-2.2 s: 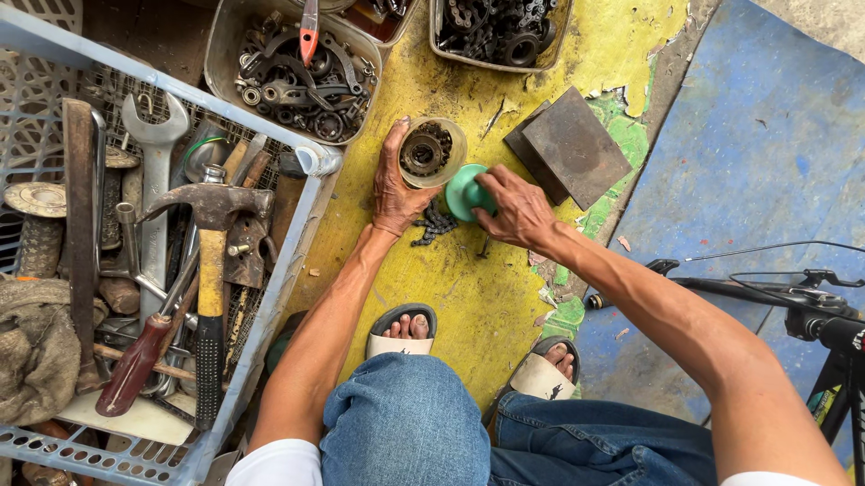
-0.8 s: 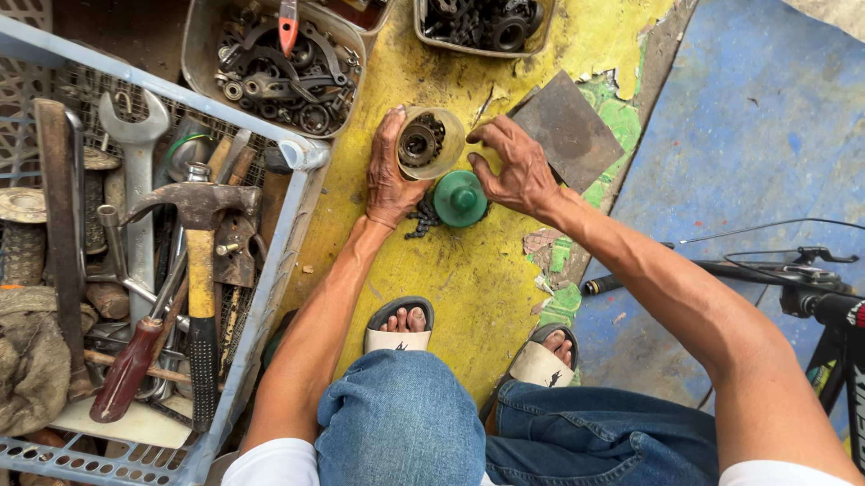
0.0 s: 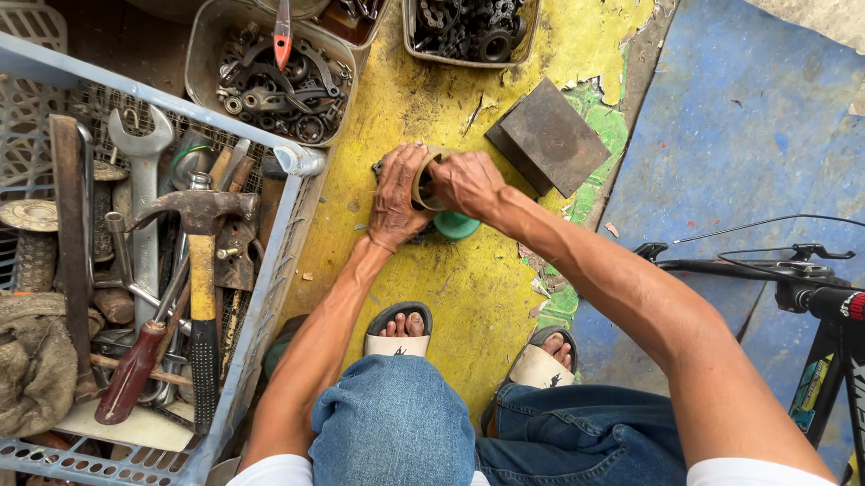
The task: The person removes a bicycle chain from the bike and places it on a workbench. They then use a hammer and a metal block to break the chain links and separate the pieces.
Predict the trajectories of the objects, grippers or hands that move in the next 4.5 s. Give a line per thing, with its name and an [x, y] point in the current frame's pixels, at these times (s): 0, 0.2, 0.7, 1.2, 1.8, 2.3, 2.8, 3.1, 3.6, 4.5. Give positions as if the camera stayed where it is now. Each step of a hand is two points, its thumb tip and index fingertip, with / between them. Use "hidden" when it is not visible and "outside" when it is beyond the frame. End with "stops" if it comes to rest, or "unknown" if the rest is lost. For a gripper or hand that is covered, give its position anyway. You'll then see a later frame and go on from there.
dark metal sprocket: [425, 173] [429, 179] [440, 193] [477, 170] [458, 270] [459, 260] stops
left hand: [453, 199]/[429, 132] [456, 207]/[433, 140] [454, 209]/[435, 144] [455, 207]/[418, 142] [443, 212]/[407, 148] [447, 208]/[407, 144] [444, 210]/[416, 146] [447, 209]/[413, 144] [456, 208]/[423, 140] [457, 211]/[431, 146]
right hand: [410, 174]/[436, 171] [427, 163]/[436, 159] [419, 174]/[418, 160] [479, 164]/[478, 150] [449, 268]/[444, 256] [445, 182]/[442, 174] [439, 187]/[434, 175] [425, 182]/[419, 166] [413, 180]/[416, 176] [428, 192]/[428, 182]

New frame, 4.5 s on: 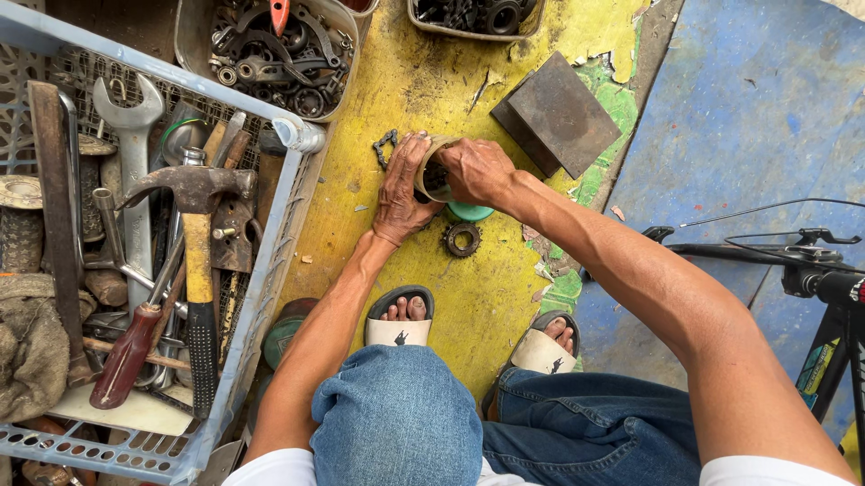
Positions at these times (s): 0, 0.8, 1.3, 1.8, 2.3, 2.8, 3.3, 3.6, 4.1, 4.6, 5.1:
translucent plastic cup of small parts: [434, 170] [440, 173] [440, 171] [416, 81] [408, 92] stops
green lid with knob: [470, 209] [470, 209] [470, 209] [470, 209] [470, 209] [470, 209] [470, 209] [480, 173] [468, 146] [479, 148] [483, 153]
short bicycle chain piece: hidden hidden hidden [509, 105] [522, 127] [527, 184] [510, 230] [512, 247] [522, 250] [520, 245] [520, 242]
left hand: [462, 189]/[436, 118] [467, 192]/[440, 121] [462, 186]/[438, 117] [450, 108]/[393, 20] [461, 129]/[398, 66] [504, 157]/[506, 151] [506, 219]/[501, 208] [518, 200]/[514, 168] [491, 182]/[500, 127] [477, 164]/[489, 107] [494, 172]/[495, 137]
right hand: [433, 167]/[433, 157] [434, 167]/[435, 152] [426, 157]/[441, 159] [533, 75]/[519, 99] [522, 91]/[518, 107] [516, 144]/[518, 150] [498, 231]/[496, 218] [505, 220]/[506, 222] [521, 221]/[520, 223] [524, 219]/[528, 216] [532, 215]/[541, 219]

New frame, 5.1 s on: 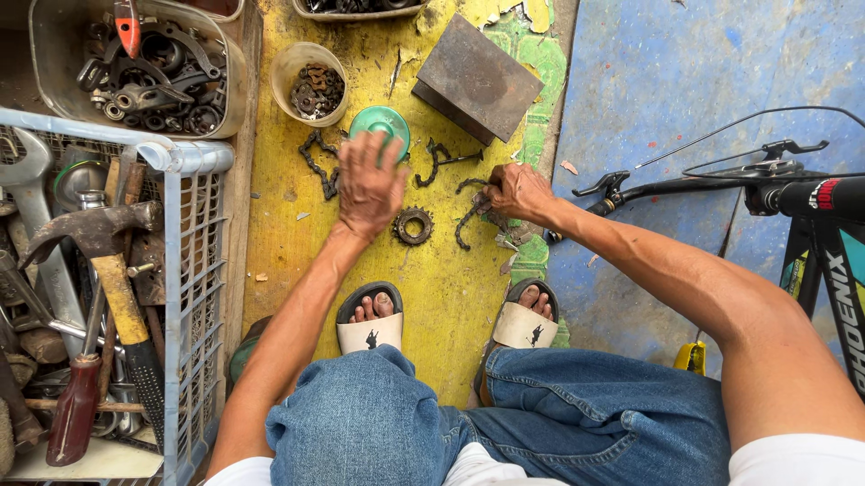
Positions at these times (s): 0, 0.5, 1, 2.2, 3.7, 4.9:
long bicycle chain piece: [320, 163] [320, 163] [320, 163] [320, 163] [320, 163] [282, 173]
small dark chain fragment: [432, 161] [432, 161] [432, 161] [351, 129] [370, 169] hidden
left hand: [420, 149]/[409, 112] [430, 182]/[424, 165] [409, 181]/[401, 152] [354, 129]/[361, 128] [343, 195]/[335, 175] [388, 191]/[374, 166]
right hand: [480, 184]/[492, 187] [471, 182]/[473, 177] [462, 168]/[449, 143] [449, 184]/[453, 172] [374, 134]/[351, 126] [376, 167]/[357, 155]

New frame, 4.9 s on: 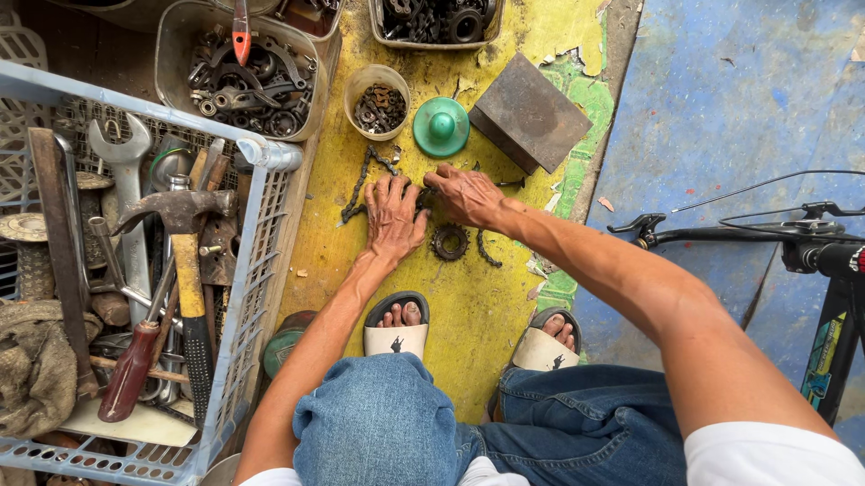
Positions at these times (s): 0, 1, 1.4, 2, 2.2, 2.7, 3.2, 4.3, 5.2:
short bicycle chain piece: [482, 246] [482, 246] [482, 246] [482, 246] [482, 246] [482, 246] [530, 204] [534, 176] [547, 174]
long bicycle chain piece: [374, 180] [427, 184] [430, 178] [419, 170] [420, 167] [406, 167] [409, 171] stops
left hand: [431, 207]/[422, 182] [500, 106]/[494, 109] [507, 123]/[512, 113] [515, 112]/[521, 112] [515, 118]/[520, 111] [511, 117]/[517, 114] [517, 117]/[523, 109] [519, 121]/[522, 110] [541, 125]/[538, 117]
right hand: [426, 183]/[410, 171] [507, 120]/[499, 113] [514, 110]/[510, 126] [531, 108]/[542, 113] [507, 199]/[499, 181] [481, 200]/[475, 190] [521, 162]/[530, 152] [541, 132]/[545, 109] [532, 123]/[545, 101]

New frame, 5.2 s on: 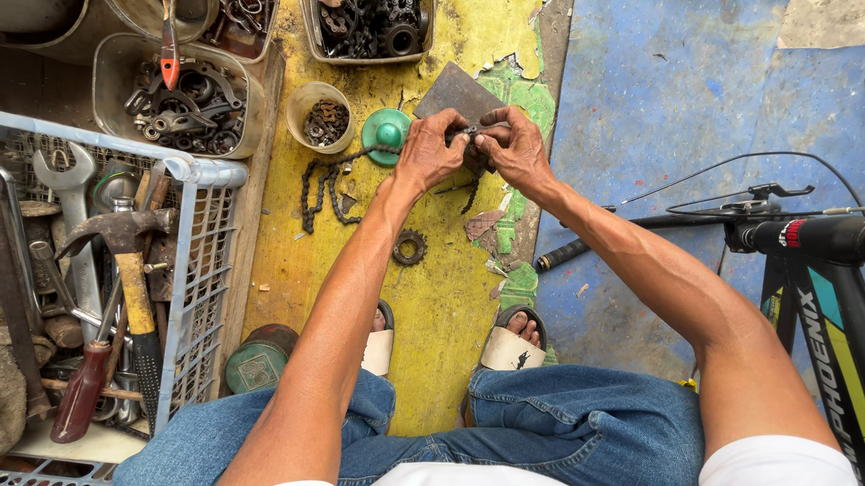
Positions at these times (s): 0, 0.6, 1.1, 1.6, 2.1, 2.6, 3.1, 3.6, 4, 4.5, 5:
short bicycle chain piece: [476, 173] [476, 179] [492, 133] [491, 137] [485, 138] [479, 128] stops
long bicycle chain piece: [330, 182] [334, 181] [334, 179] [334, 185] [339, 206] stops
left hand: [472, 128]/[469, 120] [469, 123]/[460, 130] [416, 190]/[431, 176] [423, 208]/[420, 209] [341, 68]/[343, 69] [313, 143]/[295, 97] [326, 152]/[298, 120] [334, 150]/[306, 107] [334, 139]/[308, 97] [334, 131]/[307, 90] [326, 125]/[304, 87]
right hand: [460, 126]/[471, 104] [475, 112]/[480, 93] [533, 79]/[540, 71] [527, 90]/[533, 75] [506, 96]/[500, 79] [496, 106]/[496, 81] [410, 155]/[403, 136] [342, 137]/[320, 113] [343, 153]/[348, 135] [346, 125]/[355, 116] [345, 144]/[341, 121]

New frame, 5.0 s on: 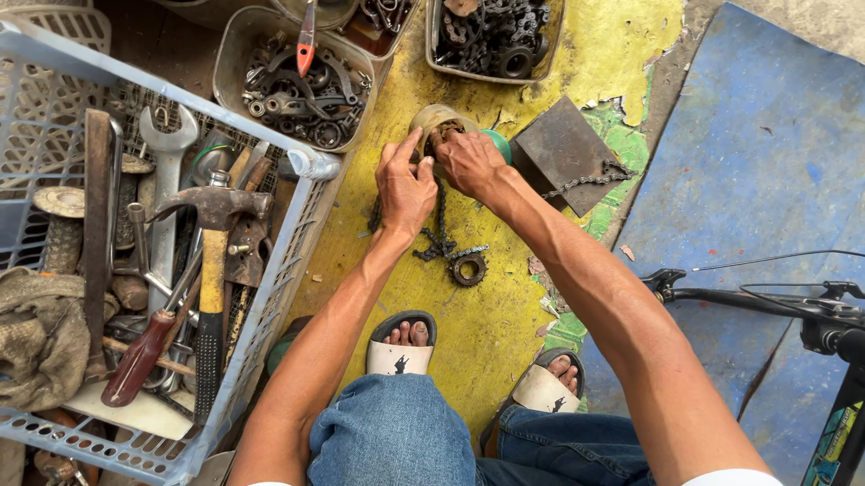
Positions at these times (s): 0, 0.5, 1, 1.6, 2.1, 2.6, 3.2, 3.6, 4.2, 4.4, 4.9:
translucent plastic cup of small parts: [439, 131] [440, 131] [447, 130] [447, 128] [445, 125] [443, 126] [440, 122] [436, 120] [437, 133] [439, 136] [447, 154]
left hand: [436, 141]/[424, 99] [440, 145]/[429, 102] [442, 147]/[441, 103] [444, 142]/[438, 99] [439, 137]/[434, 93] [438, 136]/[433, 91] [440, 133]/[429, 93] [438, 137]/[425, 100] [431, 149]/[419, 107] [430, 147]/[415, 105] [477, 195]/[421, 108]
right hand: [434, 156]/[435, 132] [442, 165]/[452, 160] [453, 167]/[450, 161] [445, 154]/[458, 170] [429, 158]/[447, 139] [425, 153]/[452, 134] [435, 121]/[440, 128] [427, 130]/[438, 131] [420, 148]/[442, 146] [445, 118]/[446, 116] [474, 127]/[468, 123]

